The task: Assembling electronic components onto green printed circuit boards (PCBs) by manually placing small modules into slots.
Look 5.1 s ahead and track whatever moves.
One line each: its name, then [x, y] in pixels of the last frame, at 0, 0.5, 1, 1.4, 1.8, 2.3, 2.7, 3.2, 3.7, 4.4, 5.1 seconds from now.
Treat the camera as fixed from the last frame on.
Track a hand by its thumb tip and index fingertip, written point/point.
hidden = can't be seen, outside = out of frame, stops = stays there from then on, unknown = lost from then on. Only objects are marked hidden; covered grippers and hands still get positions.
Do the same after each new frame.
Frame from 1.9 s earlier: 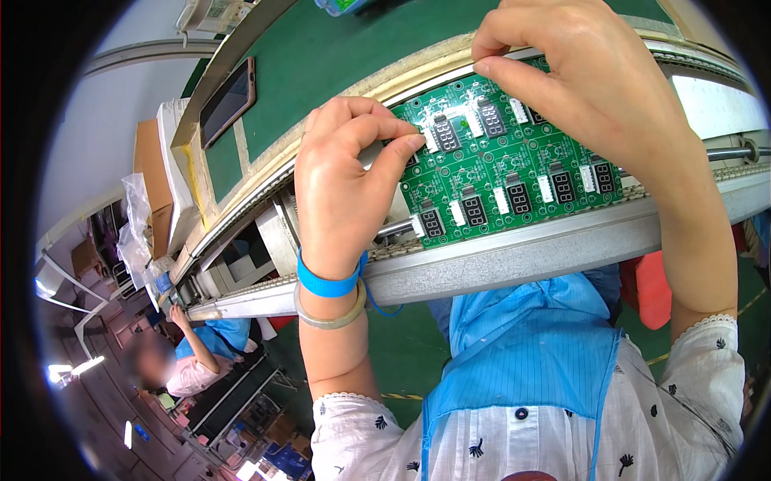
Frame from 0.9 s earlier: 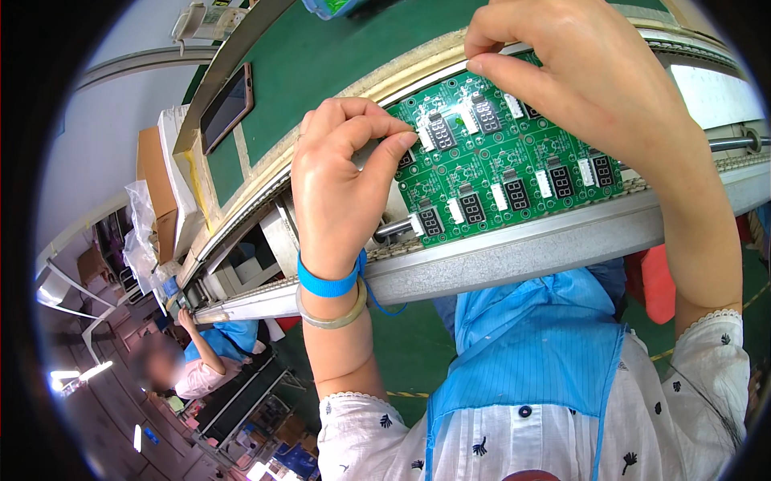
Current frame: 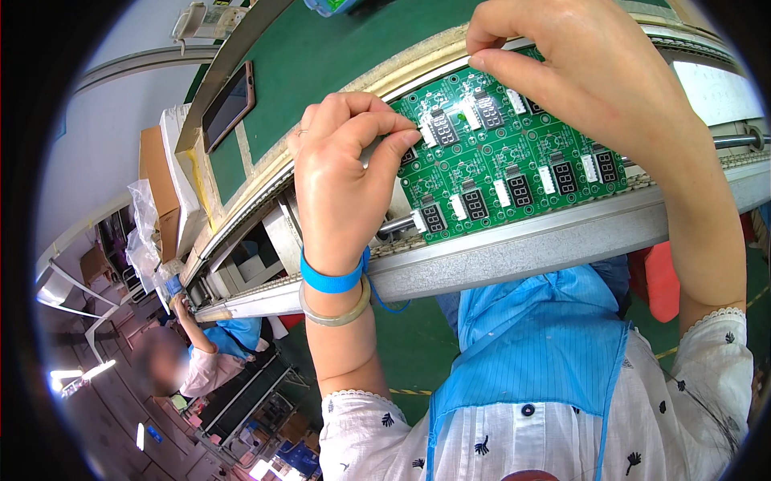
small green component: hidden hidden hidden hidden hidden hidden hidden hidden hidden [508, 4] [529, 33]
small green component: hidden hidden hidden hidden hidden hidden hidden hidden hidden [446, 22] [469, 51]
left hand: [399, 137]/[397, 125] [402, 139]/[401, 130] [401, 137]/[399, 129] [402, 137]/[400, 132] [401, 140]/[401, 135] [409, 137]/[407, 135] [327, 54]/[321, 40] outside outside [427, 27]/[437, 6] [458, 62]/[457, 48]
right hand: [495, 53]/[510, 58] [494, 53]/[509, 55] [492, 53]/[509, 55] [493, 55]/[509, 56] [493, 57]/[507, 56] [495, 55]/[510, 50] outside outside outside [524, 4]/outside [547, 31]/[530, 21]

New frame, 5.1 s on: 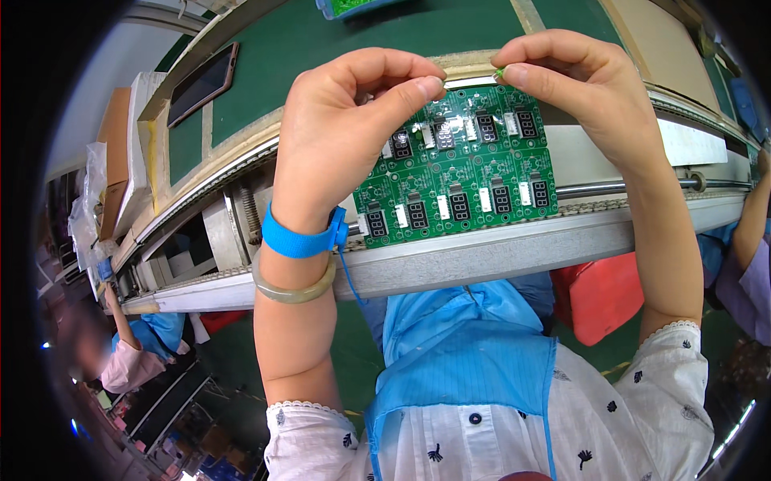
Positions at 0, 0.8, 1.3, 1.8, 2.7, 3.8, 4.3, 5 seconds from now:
small green component: [499, 73] [503, 118] [500, 121] [496, 122] [503, 122] stops
small green component: [442, 79] [441, 86] hidden hidden [459, 111] [462, 122] stops
left hand: [431, 87]/[433, 75] [433, 86]/[425, 82] [431, 86]/[425, 84] [434, 85]/[427, 82] [442, 113]/[436, 106] [442, 120]/[443, 113] [449, 126]/[445, 120] outside
right hand: [513, 74]/[502, 63] [516, 114]/[522, 107] [519, 115]/[521, 105] [515, 116]/[521, 108] [535, 76]/[539, 67] [535, 79]/[544, 82] [536, 78]/[545, 81] outside

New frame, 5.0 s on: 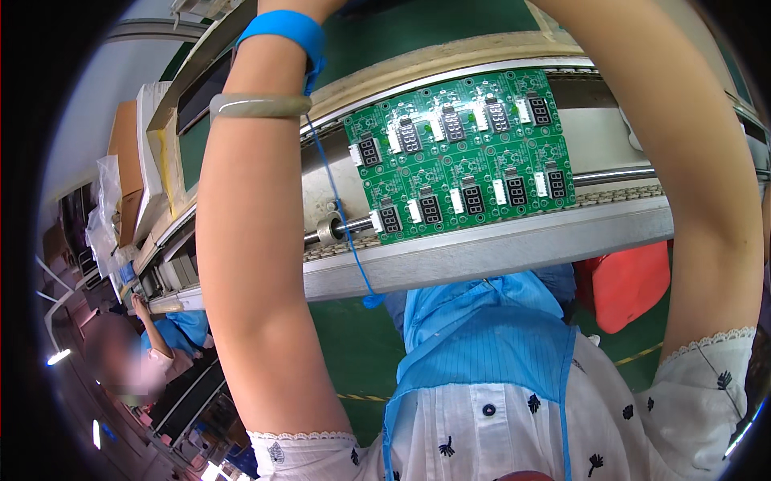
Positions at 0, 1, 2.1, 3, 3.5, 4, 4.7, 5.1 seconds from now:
small green component: hidden [532, 4] [556, 101] [551, 107] stops
small green component: hidden [431, 8] [454, 76] [396, 65] [366, 112] [378, 120] [382, 118] [385, 125]
left hand: outside outside [437, 89]/[437, 61] [375, 87]/[379, 55] [356, 122]/[358, 107] [366, 131]/[368, 114] [367, 129]/[366, 116] [367, 134]/[368, 122]
right hand: outside [547, 17]/[533, 11] [574, 102]/[560, 86] [583, 70]/[570, 48] outside outside outside [451, 49]/[430, 31]

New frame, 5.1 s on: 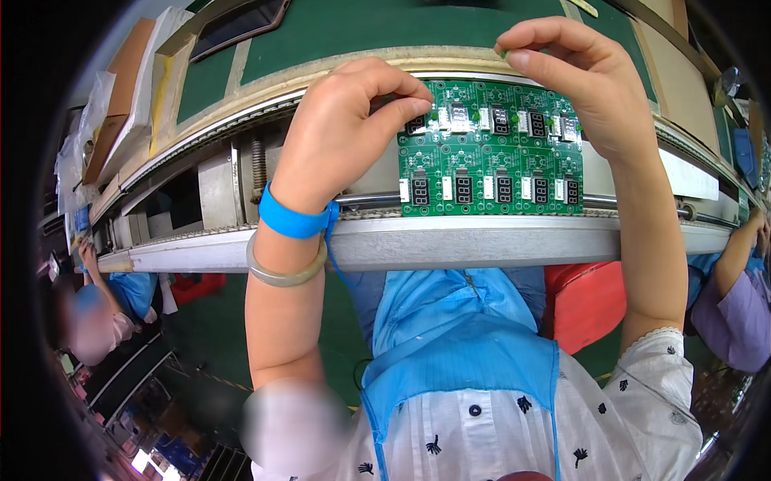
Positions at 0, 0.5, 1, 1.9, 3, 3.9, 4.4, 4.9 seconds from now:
small green component: [431, 103] [434, 105] [438, 118] [429, 120] [432, 119] [438, 122] [433, 121] [431, 119]
small green component: [504, 54] [506, 85] [509, 78] hidden hidden hidden hidden hidden
left hand: [413, 106]/[415, 96] [416, 111]/[414, 99] [423, 120]/[422, 112] [417, 120]/[420, 111] [419, 120]/[420, 111] [423, 121]/[423, 115] [421, 117]/[423, 110] [416, 116]/[420, 107]
right hand: [521, 57]/[506, 37] [523, 89]/[508, 73] [556, 102]/[553, 82] [532, 70]/[514, 54] stops

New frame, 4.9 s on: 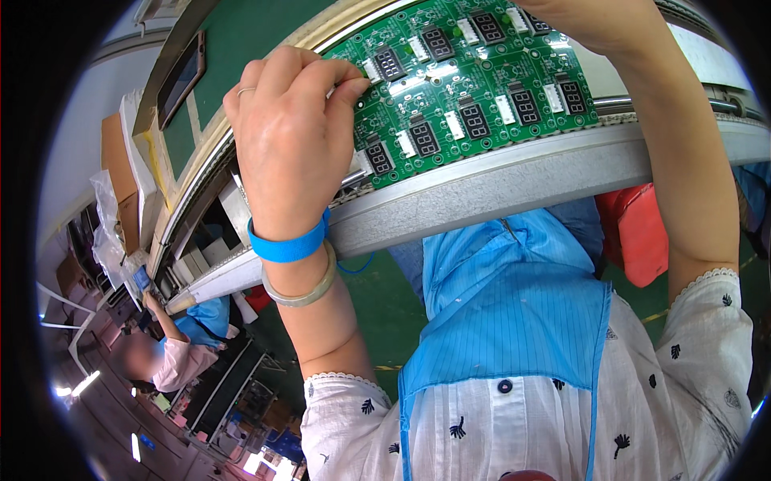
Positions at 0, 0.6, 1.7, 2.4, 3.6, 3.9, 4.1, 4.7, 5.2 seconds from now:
small green component: [367, 79] [369, 79] [373, 80] [371, 1] hidden hidden hidden hidden hidden
small green component: hidden hidden hidden outside [413, 50] stops
left hand: [349, 84]/[347, 75] [351, 83]/[347, 73] [353, 83]/[348, 73] [357, 13]/[401, 14] [276, 4]/[309, 2] outside outside/[322, 1] outside/[318, 2] outside/[324, 5]
right hand: outside outside outside outside [440, 47]/[400, 38] stops

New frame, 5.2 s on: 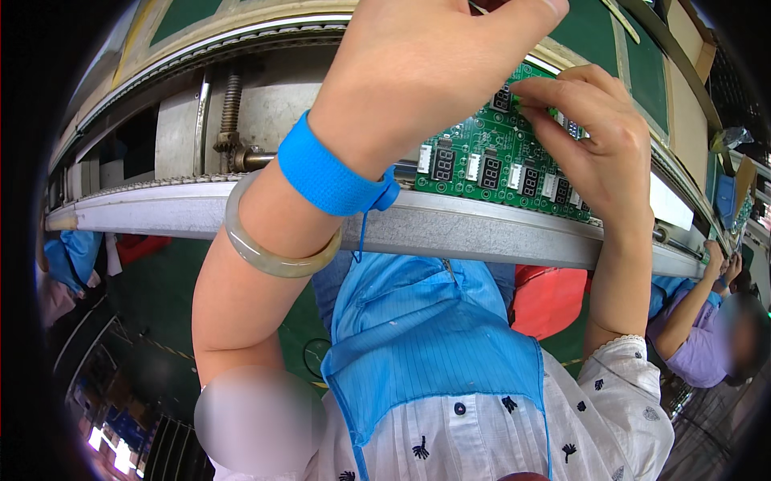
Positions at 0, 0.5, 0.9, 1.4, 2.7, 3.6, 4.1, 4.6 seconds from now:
left hand: [552, 0]/[529, 22] outside/[533, 22] outside/[535, 21] outside/[535, 22] outside/[534, 23] [527, 5]/[521, 21] [530, 8]/[524, 23] [560, 9]/[543, 36]
right hand: [536, 112]/[523, 90] [534, 113]/[520, 90] [546, 111]/[530, 75] [542, 112]/[524, 81] [544, 118]/[521, 84] [538, 113]/[529, 90] [531, 113]/[519, 88] [539, 112]/[525, 79]

